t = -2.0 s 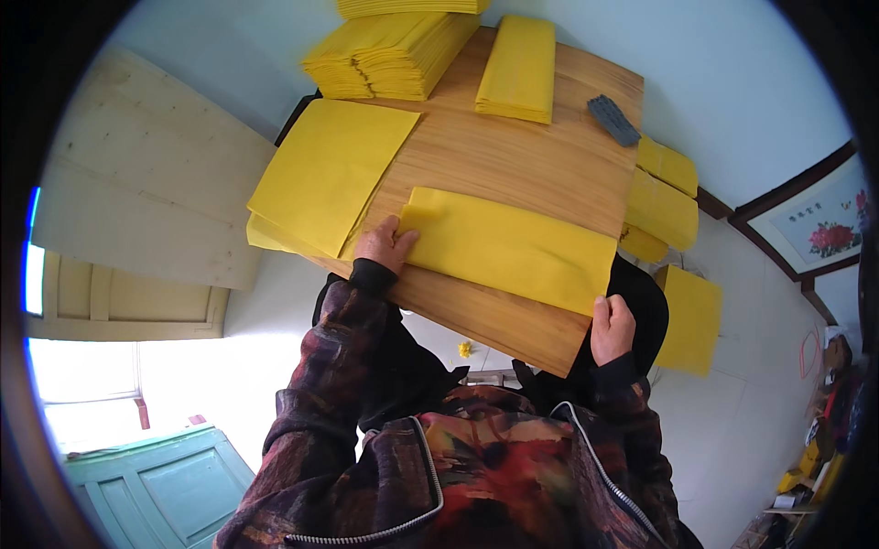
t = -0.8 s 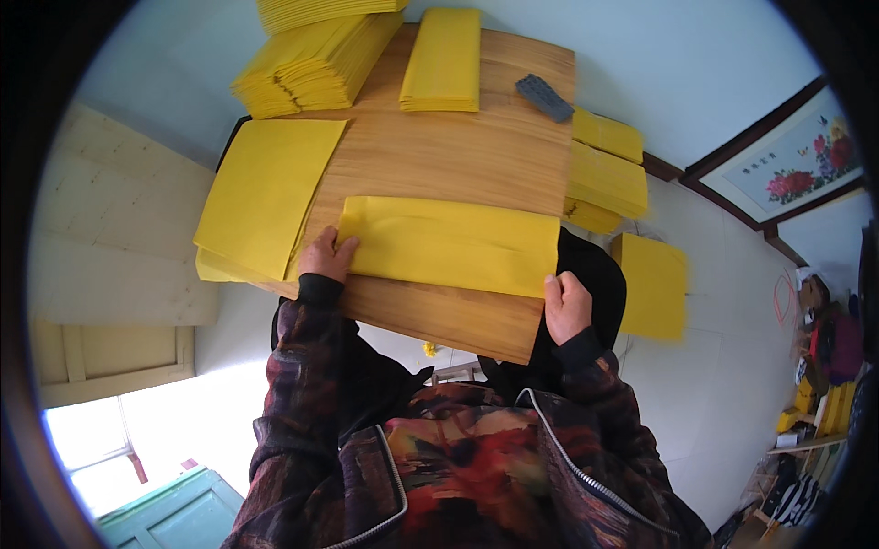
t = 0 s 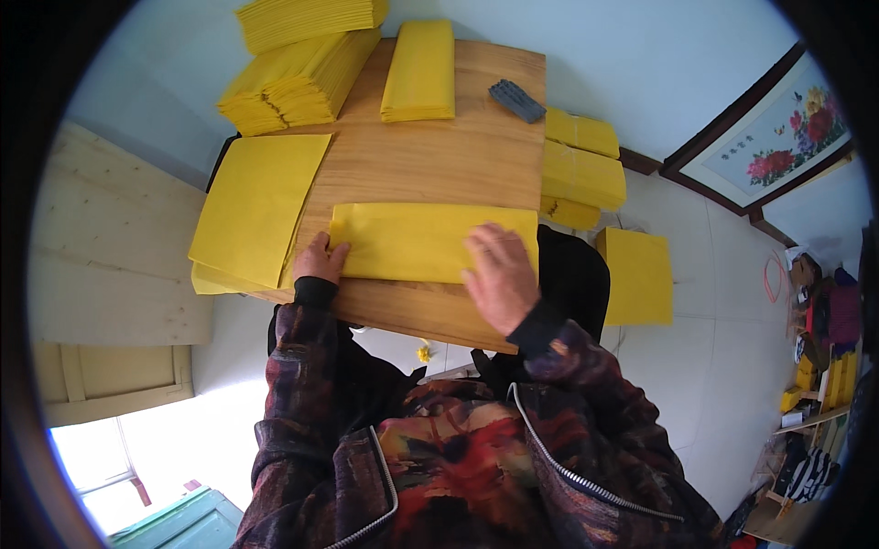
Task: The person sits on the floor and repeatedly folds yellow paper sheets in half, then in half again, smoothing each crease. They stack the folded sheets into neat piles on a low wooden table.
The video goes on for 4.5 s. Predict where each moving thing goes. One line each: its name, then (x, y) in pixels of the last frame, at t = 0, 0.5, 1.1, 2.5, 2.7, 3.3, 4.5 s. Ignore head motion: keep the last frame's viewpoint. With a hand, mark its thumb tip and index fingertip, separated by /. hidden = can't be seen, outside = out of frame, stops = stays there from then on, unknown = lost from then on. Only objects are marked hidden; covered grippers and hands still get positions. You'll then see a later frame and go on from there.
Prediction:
folded yellow paper: (435, 243) (438, 242) (439, 243) (437, 244) (433, 240) (437, 239) (450, 261)
left hand: (346, 245)/(329, 246) (351, 246)/(331, 243) (345, 246)/(340, 231) (381, 255)/(360, 221) (447, 248)/(439, 215) (382, 237)/(360, 207) (376, 299)/(358, 269)
right hand: (470, 275)/(474, 243) (457, 262)/(459, 224) (467, 252)/(472, 216) (487, 253)/(512, 208) (488, 250)/(513, 207) (458, 256)/(472, 211) (534, 263)/(553, 231)

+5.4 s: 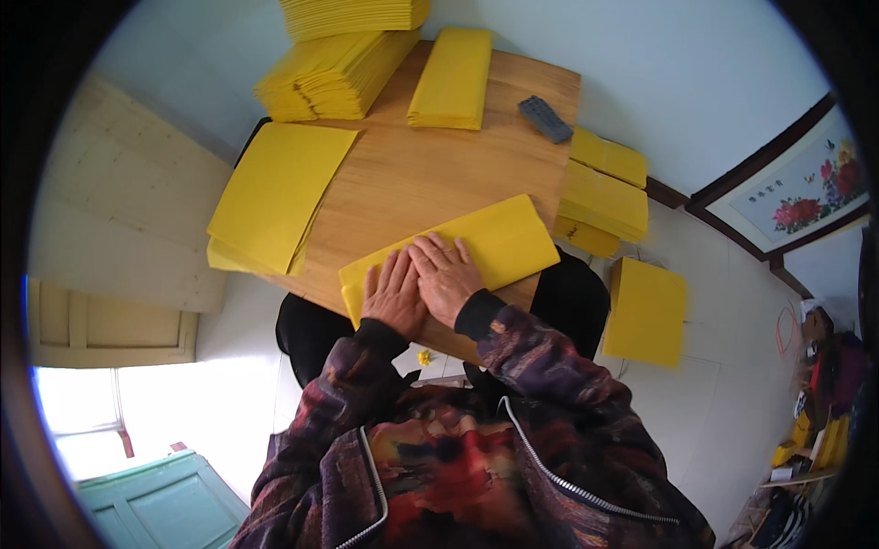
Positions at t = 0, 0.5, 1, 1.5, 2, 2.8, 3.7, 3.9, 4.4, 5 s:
folded yellow paper: (455, 258) (453, 264) (468, 282) (475, 268) (493, 238) (439, 185) (457, 244) (459, 241) (459, 246) (467, 241)
right hand: (420, 279)/(416, 246) (512, 230)/(527, 194) (532, 285)/(549, 263) (516, 248)/(527, 239) (535, 234)/(536, 213) (470, 214)/(467, 190) (478, 218)/(474, 216) (499, 239)/(513, 226) (472, 315)/(464, 274) (469, 309)/(464, 273)

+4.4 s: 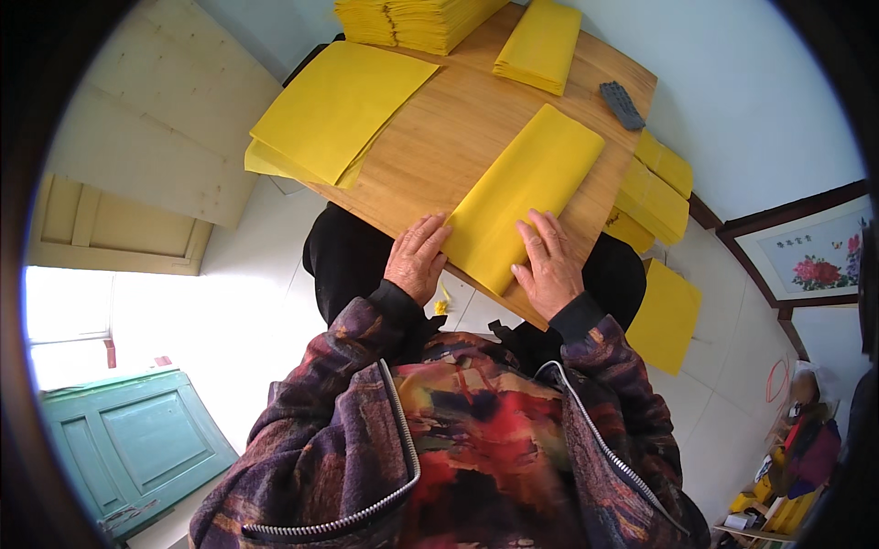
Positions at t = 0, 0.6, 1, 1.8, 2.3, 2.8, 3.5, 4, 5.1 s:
left hand: (440, 258)/(448, 227) (463, 268)/(473, 239) (494, 298)/(505, 253) (492, 311)/(504, 266) (493, 312)/(504, 268) (494, 310)/(508, 266) (492, 294)/(506, 256) (513, 254)/(547, 235) (533, 277)/(565, 249)
right hand: (518, 267)/(523, 224) (515, 261)/(520, 224) (522, 237)/(527, 209) (562, 163)/(571, 140) (517, 163)/(531, 134) (523, 152)/(534, 121) (529, 148)/(530, 122) stops

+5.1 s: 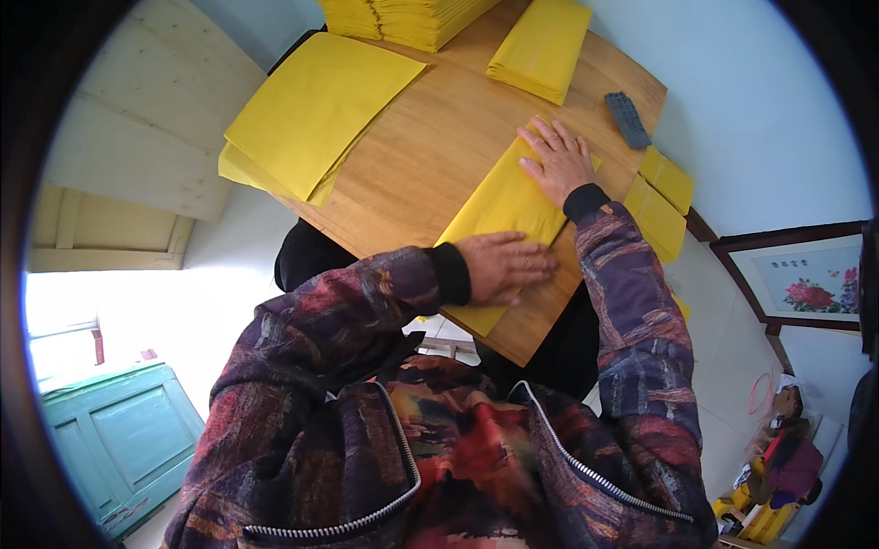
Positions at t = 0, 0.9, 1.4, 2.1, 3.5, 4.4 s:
left hand: (515, 306)/(552, 278) (458, 327)/(485, 284) (418, 271)/(429, 244) (466, 300)/(479, 255) (456, 240)/(451, 233) (457, 325)/(453, 264)
right hand: (523, 161)/(523, 132) (523, 161)/(524, 131) (547, 157)/(558, 127) (492, 215)/(501, 180) (546, 286)/(574, 266) (506, 268)/(516, 239)

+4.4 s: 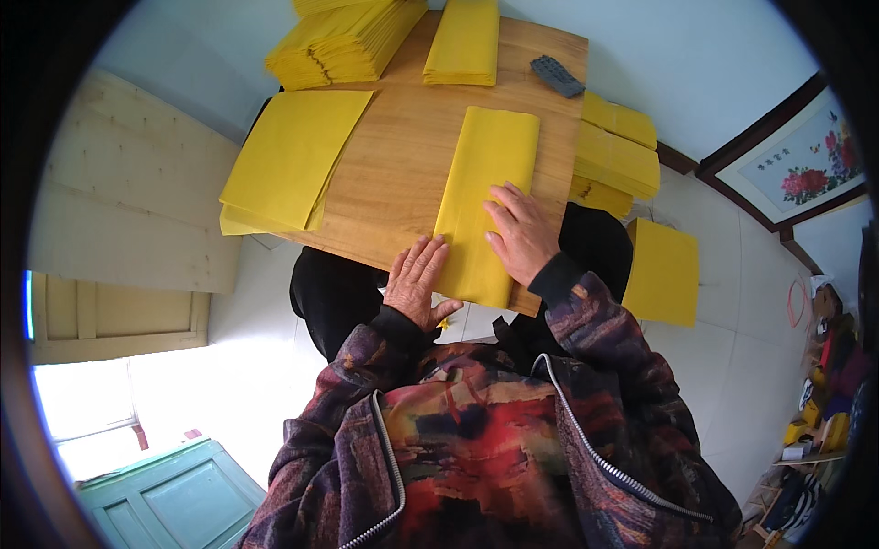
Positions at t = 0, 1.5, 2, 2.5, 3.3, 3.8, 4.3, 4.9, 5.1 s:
right hand: (493, 236)/(493, 207) (475, 234)/(480, 196) (475, 236)/(473, 200) (468, 244)/(455, 211) (463, 218)/(461, 186) (464, 202)/(456, 166) (477, 159)/(468, 133) (478, 184)/(466, 153) unknown

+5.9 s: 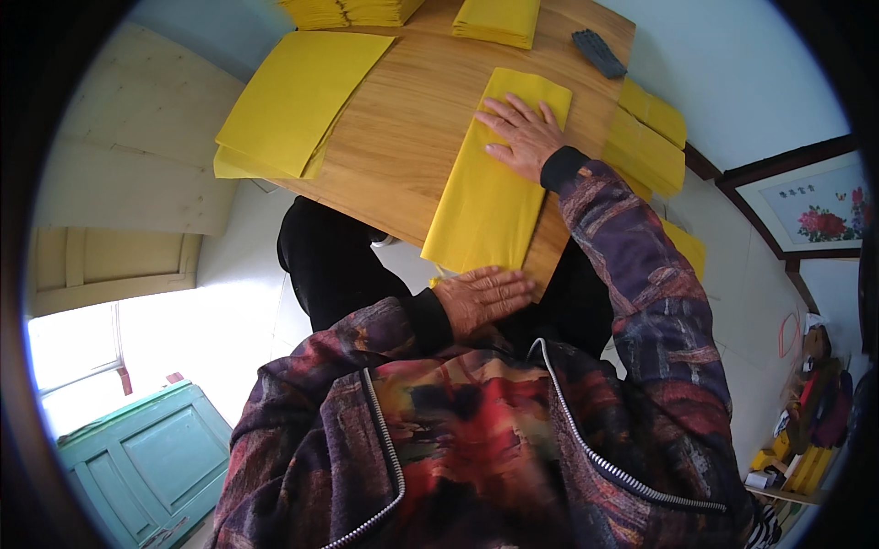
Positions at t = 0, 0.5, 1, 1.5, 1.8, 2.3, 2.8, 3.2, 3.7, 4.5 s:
folded yellow paper: (500, 172) (500, 171) (503, 168) (500, 173) (499, 171) (483, 183) (488, 198) (496, 202) (498, 204) (513, 1)
left hand: (494, 337)/(532, 294) (502, 315)/(523, 253) (518, 284)/(537, 226) (453, 297)/(458, 277) (442, 259)/(447, 262) (432, 261)/(435, 238) (431, 272)/(438, 241) (435, 274)/(444, 246) (437, 278)/(447, 242) (494, 44)/(484, 38)
right hand: (488, 148)/(481, 114) (493, 151)/(483, 115) (490, 152)/(481, 117) (488, 150)/(481, 115) (489, 150)/(481, 116) (474, 166)/(479, 126) (526, 165)/(547, 129) (571, 193)/(585, 184) (549, 188)/(550, 185) outside

